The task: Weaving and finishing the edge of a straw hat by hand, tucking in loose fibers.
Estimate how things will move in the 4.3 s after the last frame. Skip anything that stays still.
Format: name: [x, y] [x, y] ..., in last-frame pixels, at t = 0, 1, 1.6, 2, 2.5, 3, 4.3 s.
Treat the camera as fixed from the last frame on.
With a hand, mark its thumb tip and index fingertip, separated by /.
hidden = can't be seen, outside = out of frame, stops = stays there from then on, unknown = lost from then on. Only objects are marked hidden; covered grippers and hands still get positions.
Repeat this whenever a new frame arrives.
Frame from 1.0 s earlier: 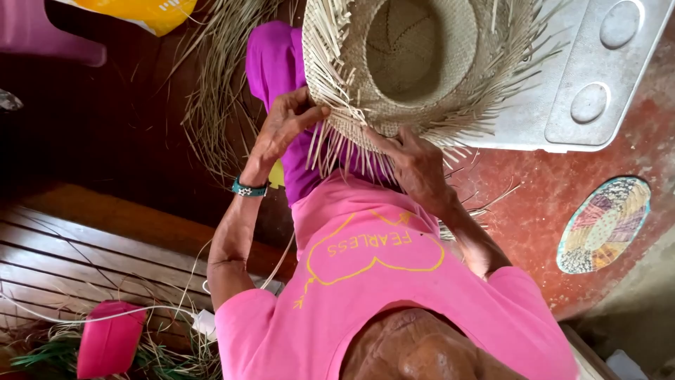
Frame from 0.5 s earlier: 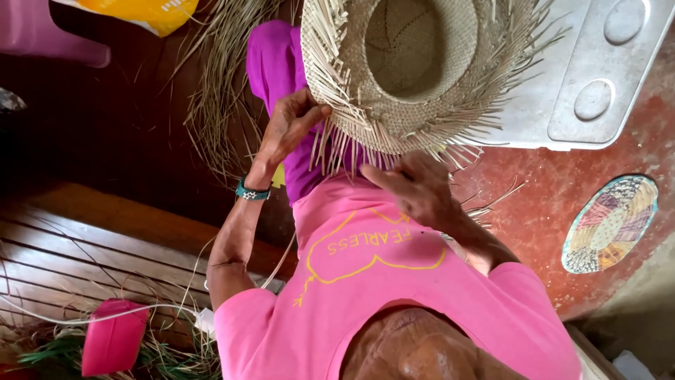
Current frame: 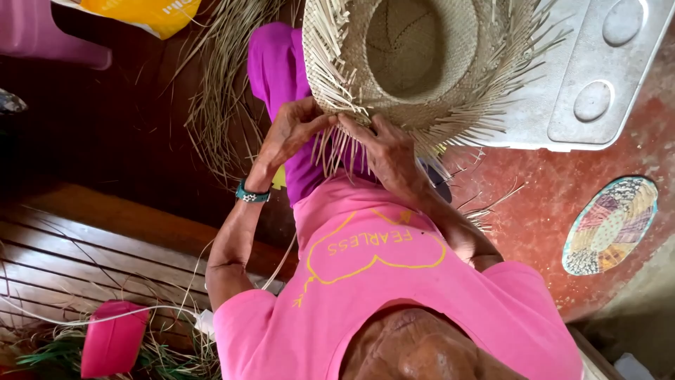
woven straw hat: [420, 50] [419, 48] [421, 40] [428, 29] stops
left hand: [333, 122]/[329, 125] [336, 117]/[328, 124] [335, 116]/[330, 125] [337, 126]/[334, 129] [338, 124]/[340, 127] [345, 126]/[347, 133] [349, 134]/[350, 141]
right hand: [366, 130]/[338, 117] [366, 128]/[338, 114] [368, 130]/[342, 122] [374, 129]/[349, 120] [377, 129]/[354, 123] [381, 131]/[365, 126] [382, 133]/[367, 129]

